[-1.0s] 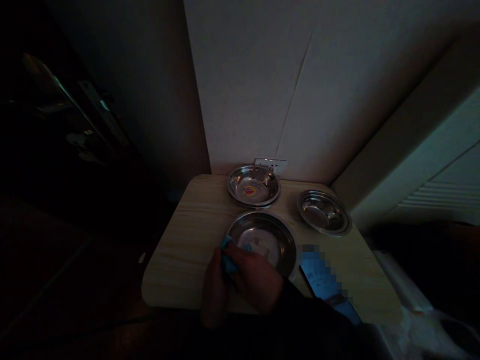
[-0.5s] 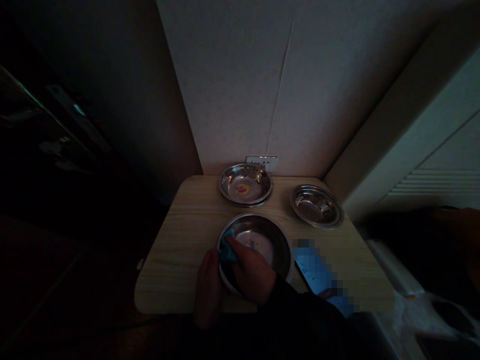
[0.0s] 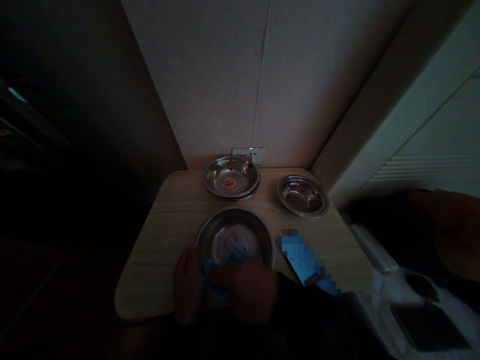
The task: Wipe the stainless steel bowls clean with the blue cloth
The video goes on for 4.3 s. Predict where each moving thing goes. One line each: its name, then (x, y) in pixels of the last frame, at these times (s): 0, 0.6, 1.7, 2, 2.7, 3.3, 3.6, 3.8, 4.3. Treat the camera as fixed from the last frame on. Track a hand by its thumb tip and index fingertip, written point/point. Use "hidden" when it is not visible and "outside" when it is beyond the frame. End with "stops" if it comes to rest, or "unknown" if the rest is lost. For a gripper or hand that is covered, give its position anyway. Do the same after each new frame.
large stainless steel bowl: (235, 247) (240, 247) (234, 239) (236, 238) (234, 240) (233, 243) (232, 243) (230, 244) (225, 239)
blue cloth: (221, 273) (240, 270) (236, 257) (222, 252) (244, 259) (234, 268) (259, 259) (234, 269) (232, 266)
left hand: (195, 246)/(202, 257) (197, 249)/(200, 268) (196, 250)/(198, 267) (195, 252)/(199, 267) (188, 249)/(194, 264) (187, 254)/(192, 269) (190, 255)/(193, 270) (187, 256)/(192, 270) (183, 253)/(190, 267)
right hand: (226, 294)/(211, 287) (227, 296)/(215, 285) (229, 275)/(216, 266) (220, 273)/(205, 252) (230, 293)/(215, 284) (218, 293)/(212, 284) (240, 286)/(232, 282) (220, 294)/(211, 284) (218, 288)/(209, 279)

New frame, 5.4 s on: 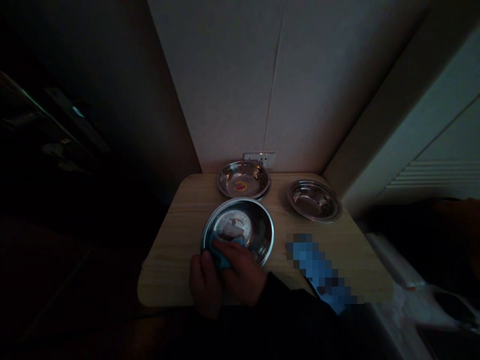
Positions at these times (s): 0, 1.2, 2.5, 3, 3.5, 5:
blue cloth: (225, 251) (233, 240) (240, 250) (243, 253) (246, 255) (255, 237)
right hand: (226, 269)/(212, 246) (224, 251)/(215, 234) (237, 274)/(225, 266) unknown

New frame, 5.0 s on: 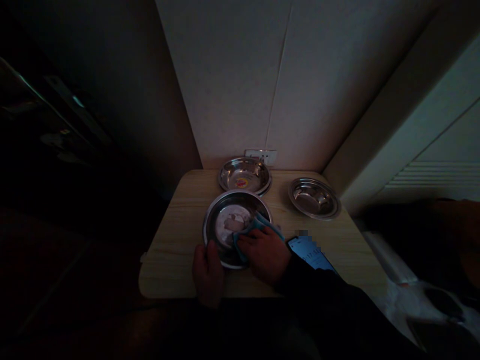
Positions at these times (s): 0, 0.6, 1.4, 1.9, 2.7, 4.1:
large stainless steel bowl: (238, 229) (237, 229) (243, 233) (246, 235) (243, 233) (246, 231)
blue cloth: (255, 233) (237, 246) (261, 241) (262, 244) (268, 229) (253, 252)
left hand: (212, 243)/(213, 259) (212, 246)/(212, 262) (214, 247)/(214, 262) (215, 246)/(215, 259) (217, 251)/(218, 264) (220, 248)/(223, 256)
right hand: (242, 254)/(234, 248) (238, 264)/(220, 254) (250, 267)/(237, 256) (253, 273)/(238, 257) (255, 250)/(246, 245) (241, 277)/(228, 254)

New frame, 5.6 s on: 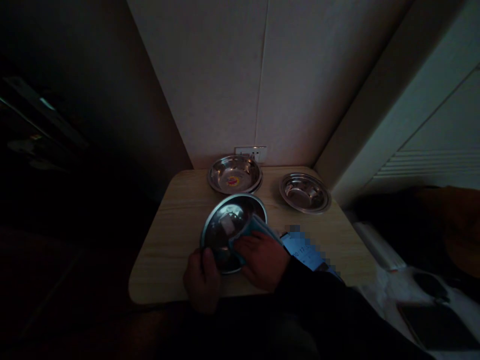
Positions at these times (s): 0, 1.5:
blue cloth: (252, 237) (251, 247)
right hand: (237, 268)/(228, 251) (231, 276)/(227, 250)

